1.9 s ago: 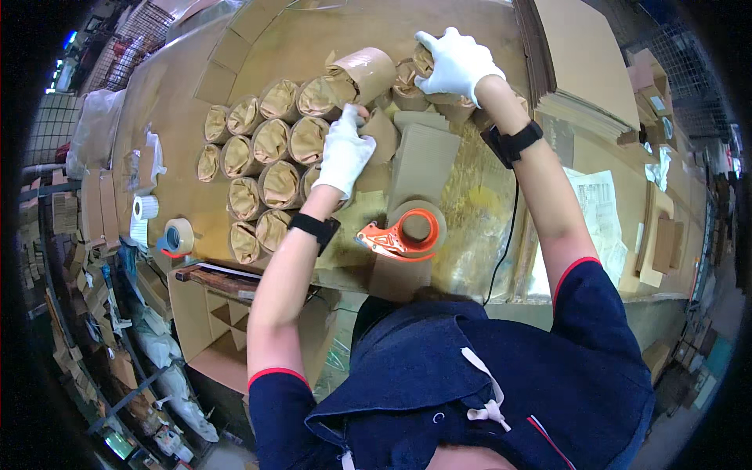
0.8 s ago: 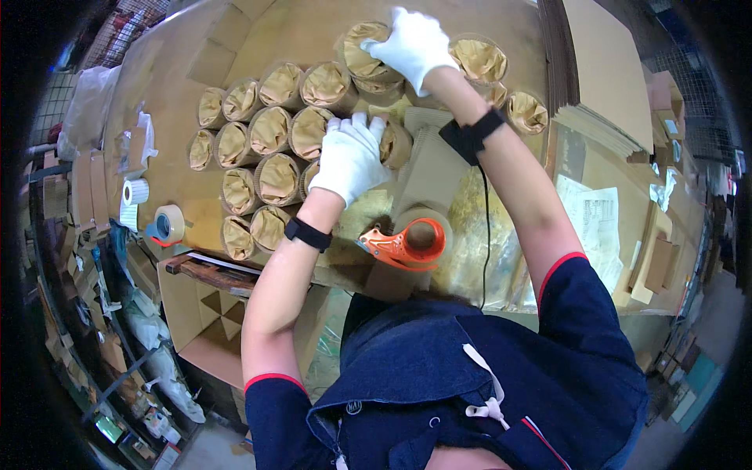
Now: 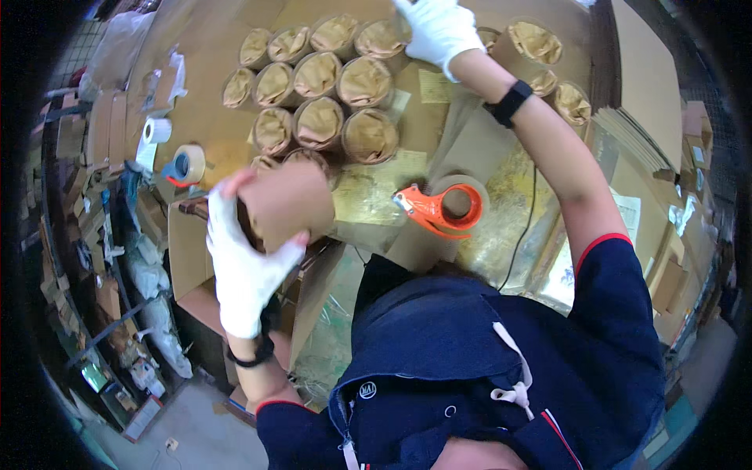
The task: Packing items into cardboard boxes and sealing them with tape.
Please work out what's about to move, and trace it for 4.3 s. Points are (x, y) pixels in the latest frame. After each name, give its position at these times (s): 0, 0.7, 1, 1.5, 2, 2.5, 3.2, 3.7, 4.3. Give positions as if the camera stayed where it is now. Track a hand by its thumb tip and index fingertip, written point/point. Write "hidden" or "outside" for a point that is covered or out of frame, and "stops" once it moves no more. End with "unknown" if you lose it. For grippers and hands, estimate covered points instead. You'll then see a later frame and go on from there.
paper-wrapped item in cardboard sleeve: (417, 26) (498, 148) (495, 181) (463, 209) (404, 216) (328, 243) (343, 247) (345, 237) (239, 225)
paper-wrapped item in cardboard sleeve: (286, 204) (354, 211) (354, 193) (209, 261) (247, 292) (295, 254) (309, 248) stops
paper-wrapped item in cardboard sleeve: (305, 163) (305, 163) (302, 170) (153, 197) (239, 214) (278, 221) stops
left hand: (294, 237)/(250, 174) (357, 218)/(312, 175) (352, 186)/(323, 170) (162, 316)/(159, 288) (223, 302)/(238, 286) (281, 247)/(289, 243) (319, 280)/(311, 292) (352, 293)/(345, 279) (330, 360)/(322, 349)
right hand: (418, 31)/(405, 1) (519, 158)/(529, 93) (516, 192)/(523, 134) (484, 223)/(485, 157) (404, 232)/(397, 166) (315, 253)/(307, 196) (331, 256)/(325, 200) (337, 251)/(328, 189) (235, 243)/(219, 221)

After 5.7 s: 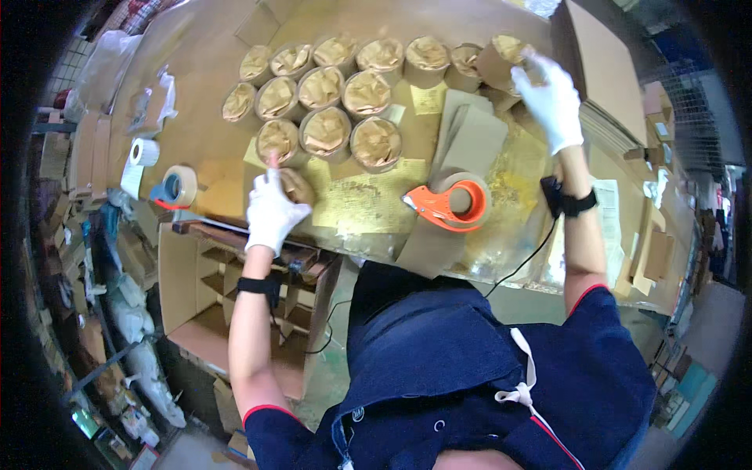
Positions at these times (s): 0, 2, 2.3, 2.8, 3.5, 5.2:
paper-wrapped item in cardboard sleeve: (288, 188) (217, 265) stops
paper-wrapped item in cardboard sleeve: (503, 62) (239, 272) (241, 280) stops
paper-wrapped item in cardboard sleeve: (376, 142) (376, 142) (376, 142) (373, 139) (463, 152) (272, 301)
paper-wrapped item in cardboard sleeve: (325, 132) (325, 132) (325, 132) (325, 132) (359, 139) (300, 308)
left hand: (303, 206)/(273, 151) (191, 278)/(194, 278) (151, 313)/(154, 294) (305, 227)/(287, 182) (371, 160)/(365, 105) (285, 300)/(282, 290)
right hand: (515, 71)/(525, 55) (234, 292)/(223, 269) (245, 302)/(241, 294) (364, 161)/(370, 112) (463, 154)/(500, 95) (252, 312)/(246, 266)

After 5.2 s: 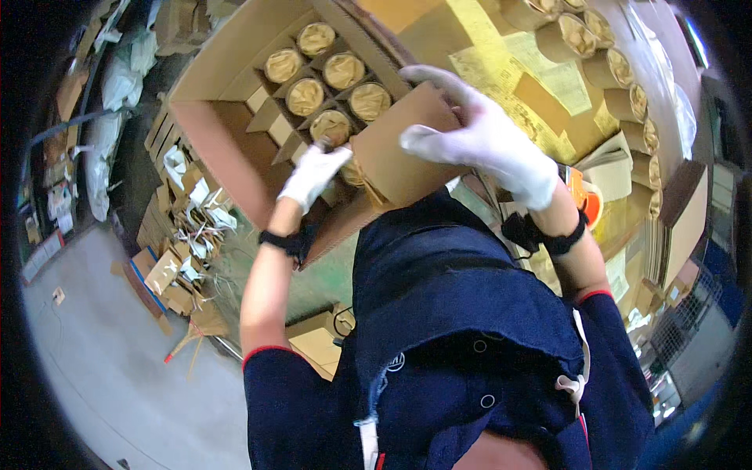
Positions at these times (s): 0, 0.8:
paper-wrapped item in cardboard sleeve: (351, 170) (368, 166)
left hand: (350, 151)/(346, 139) (265, 217)/(272, 194)
right hand: (408, 143)/(410, 84) (306, 230)/(306, 213)

